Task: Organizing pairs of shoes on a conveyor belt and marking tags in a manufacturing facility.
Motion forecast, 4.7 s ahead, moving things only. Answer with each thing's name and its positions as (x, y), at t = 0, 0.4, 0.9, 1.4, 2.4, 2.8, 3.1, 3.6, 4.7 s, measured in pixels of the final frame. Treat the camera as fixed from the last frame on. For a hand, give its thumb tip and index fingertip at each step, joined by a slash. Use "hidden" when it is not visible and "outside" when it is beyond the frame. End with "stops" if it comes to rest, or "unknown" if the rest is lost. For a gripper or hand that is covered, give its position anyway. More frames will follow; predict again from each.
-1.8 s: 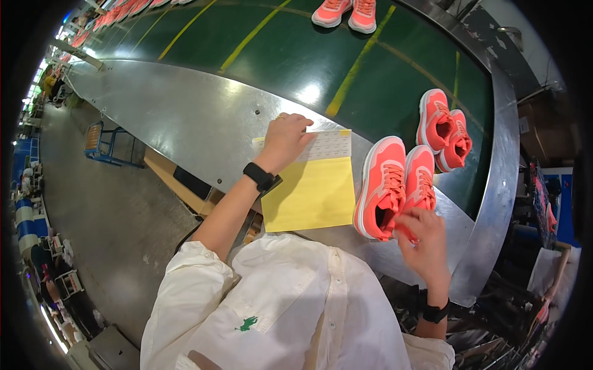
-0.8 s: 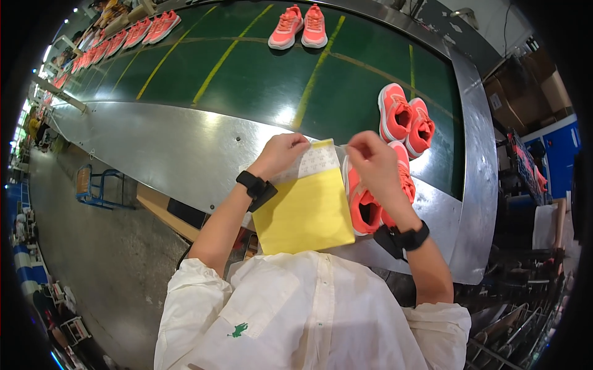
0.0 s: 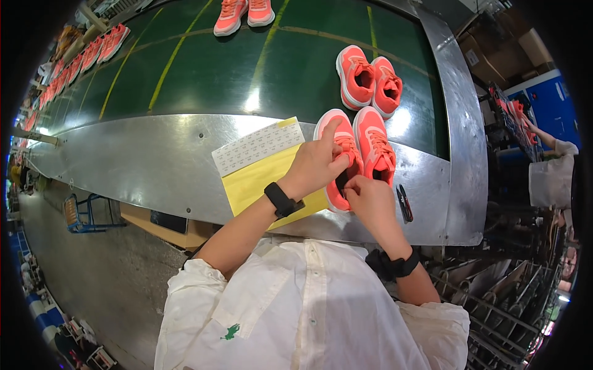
yellow-backed sheet of white labels: (266, 173) (266, 173) (266, 173) (266, 173) (266, 173) (283, 176) (279, 177) (281, 178) (269, 172)
pair of coral sneakers: (356, 155) (358, 156) (358, 155) (357, 155) (353, 163) (359, 160) (424, 152) (402, 55) (372, 39)
pair of coral sneakers: (369, 81) (369, 81) (369, 81) (369, 81) (369, 81) (369, 81) (369, 81) (369, 81) (353, 149)
left hand: (345, 159)/(340, 123) (338, 176)/(328, 138) (330, 181)/(320, 145) (332, 180)/(320, 142) (346, 182)/(336, 148) (291, 159)/(281, 137) (279, 164)/(273, 145) (281, 173)/(276, 153) (337, 186)/(312, 150)
right hand: (348, 187)/(350, 188) (338, 181)/(342, 182) (343, 181)/(348, 181) (331, 182)/(341, 182) (358, 207)/(361, 184) (366, 205)/(364, 180) (434, 155)/(429, 143) (415, 33)/(407, 38) (373, 205)/(378, 185)

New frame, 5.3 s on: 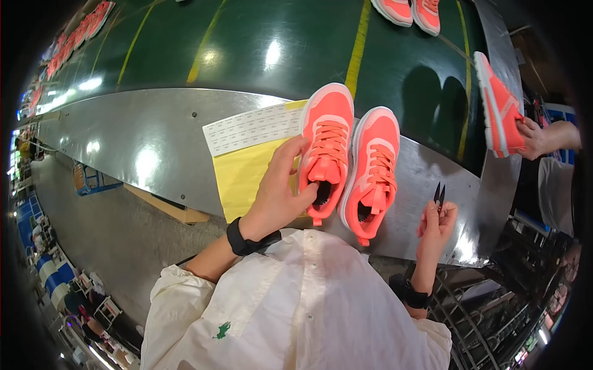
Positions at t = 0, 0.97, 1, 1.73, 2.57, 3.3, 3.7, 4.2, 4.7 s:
pair of coral sneakers: (348, 162) (347, 158) (347, 157) (347, 154) (348, 159) (356, 164) stops
black and red thread snips: (438, 199) (359, 170) (365, 169) (348, 162) (426, 187) (404, 196) (416, 209) (410, 206) (407, 199)
left hand: (312, 184)/(301, 139) (306, 166)/(305, 139) (307, 167)/(307, 143) (314, 176)/(318, 161) (316, 175)/(321, 160) (359, 197)/(368, 182) (373, 203)/(384, 189) (373, 206)/(383, 194) (368, 208)/(384, 199)
right hand: (427, 203)/(435, 206) (347, 181)/(355, 163) (351, 179)/(359, 162) (339, 166)/(355, 162) (423, 179)/(422, 177) (386, 198)/(398, 189) (407, 210)/(414, 204) (405, 210)/(415, 205) (410, 204)/(418, 198)

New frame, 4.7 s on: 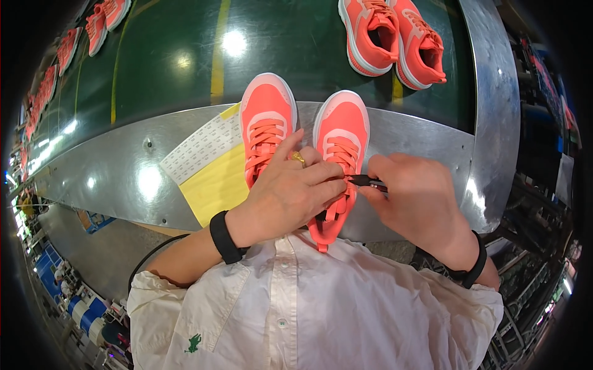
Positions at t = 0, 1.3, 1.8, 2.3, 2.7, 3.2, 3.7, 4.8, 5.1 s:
yellow-backed sheet of white labels: (209, 166) (209, 166) (209, 166) (209, 166) (209, 166) (227, 177) (243, 178) (240, 169) (240, 169)
pair of coral sneakers: (306, 152) (309, 155) (307, 152) (309, 154) (306, 155) (305, 168) (305, 168) (323, 168) (336, 162)
black and red thread snips: (369, 182) (365, 182) (353, 180) (386, 184) (374, 170) (425, 190) stops
left hand: (327, 199)/(342, 186) (317, 200)/(331, 195) (319, 203)/(332, 195) (320, 199)/(336, 197) (313, 206)/(328, 199) (191, 151)/(185, 143) (221, 124)/(221, 121) (311, 173)/(314, 150) (324, 160)/(324, 131)
right hand: (373, 188)/(381, 180) (355, 189)/(365, 177) (352, 186)/(365, 178) (368, 186)/(380, 180) (368, 177)/(378, 166) (413, 170)/(421, 161) (242, 114)/(234, 114) (338, 190)/(339, 180) (338, 182)/(340, 178)

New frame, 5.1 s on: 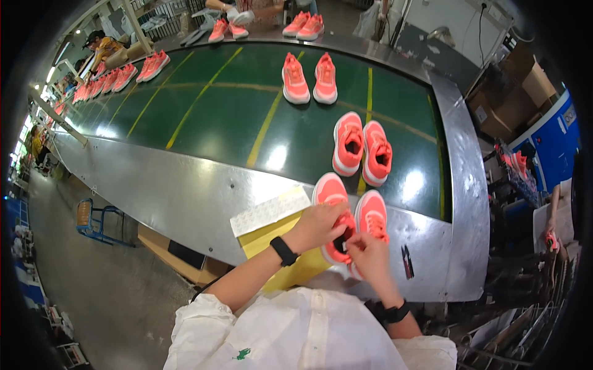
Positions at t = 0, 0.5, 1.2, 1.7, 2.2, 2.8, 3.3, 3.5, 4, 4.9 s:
yellow-backed sheet of white labels: (273, 233) (273, 233) (273, 233) (273, 233) (273, 233) (281, 228) (287, 224) (294, 219) stops
pair of coral sneakers: (350, 225) (352, 221) (355, 219) (353, 221) (356, 220) (357, 224) (414, 157) (408, 127) (388, 96) (388, 96)
pair of coral sneakers: (361, 149) (361, 149) (361, 149) (361, 149) (361, 149) (361, 149) (361, 149) (361, 149) (361, 149) (374, 217)
left hand: (341, 226)/(345, 206) (342, 231)/(343, 198) (335, 238)/(327, 204) (335, 238)/(327, 203) (330, 231)/(326, 196) (312, 232)/(314, 217) (299, 233)/(299, 221) (302, 239)/(304, 225) (304, 240)/(305, 224) (309, 226)/(312, 213)
right hand: (349, 244)/(350, 242) (347, 242)/(349, 241) (342, 239)/(351, 238) (337, 240)/(345, 237) (337, 261)/(344, 250) (353, 276)/(356, 251) (437, 149)/(428, 150) (422, 107)/(417, 110) (338, 151)/(341, 135) (373, 263)/(377, 249)

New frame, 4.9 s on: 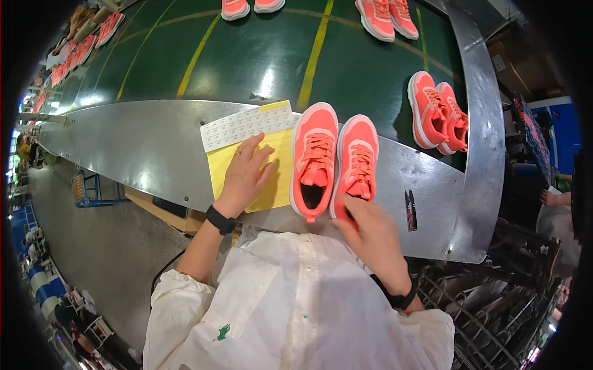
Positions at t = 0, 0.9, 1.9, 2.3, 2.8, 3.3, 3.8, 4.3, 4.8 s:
yellow-backed sheet of white labels: (248, 157) (248, 157) (258, 162) (265, 177) (283, 199) (300, 203) (303, 181) (296, 184) (296, 184)
pair of coral sneakers: (334, 166) (336, 166) (333, 165) (337, 166) (391, 156) stops
left hand: (269, 167)/(271, 152) (303, 200)/(318, 184) (240, 130)/(238, 118) (255, 128)/(251, 126) (284, 139)/(285, 136) (298, 145)/(301, 146) (343, 146)/(344, 120) (383, 158)/(386, 110) (373, 178)/(364, 131)
right hand: (338, 220)/(344, 202) (362, 209)/(367, 189) (340, 227)/(341, 201) (333, 224)/(339, 199) (310, 150)/(301, 141) (323, 153)/(321, 147) (403, 186)/(403, 188) (387, 181)/(389, 182) (375, 179)/(379, 178)

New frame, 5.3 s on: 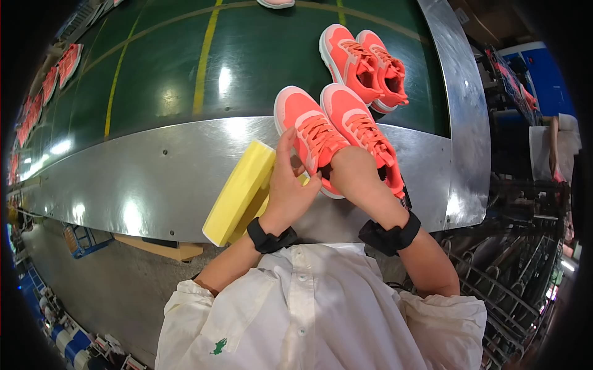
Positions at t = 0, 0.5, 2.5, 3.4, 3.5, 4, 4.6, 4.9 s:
yellow-backed sheet of white labels: (243, 192) (243, 192) (285, 180) (279, 192) (276, 194) (254, 184) stops
pair of coral sneakers: (337, 139) (337, 137) (376, 0) (375, 6) stops
pair of coral sneakers: (364, 68) (364, 68) (364, 68) (344, 154) (339, 164) (338, 163) stops
black and red thread snips: (403, 187) (403, 187) (403, 187) (403, 187) (403, 187) (422, 179) (362, 167) (345, 176)
left hand: (319, 174)/(292, 126) (321, 172)/(300, 126) (275, 158)/(276, 140) (279, 156)/(284, 141) (275, 161)/(277, 143) (317, 193)/(309, 167) (310, 191)/(305, 181) (313, 190)/(300, 175)
right hand: (326, 172)/(335, 169) (325, 171)/(332, 165) outside (348, 218)/(359, 193) (388, 207)/(392, 192) (416, 184)/(425, 187) (353, 166)/(354, 153) (336, 173)/(339, 161)

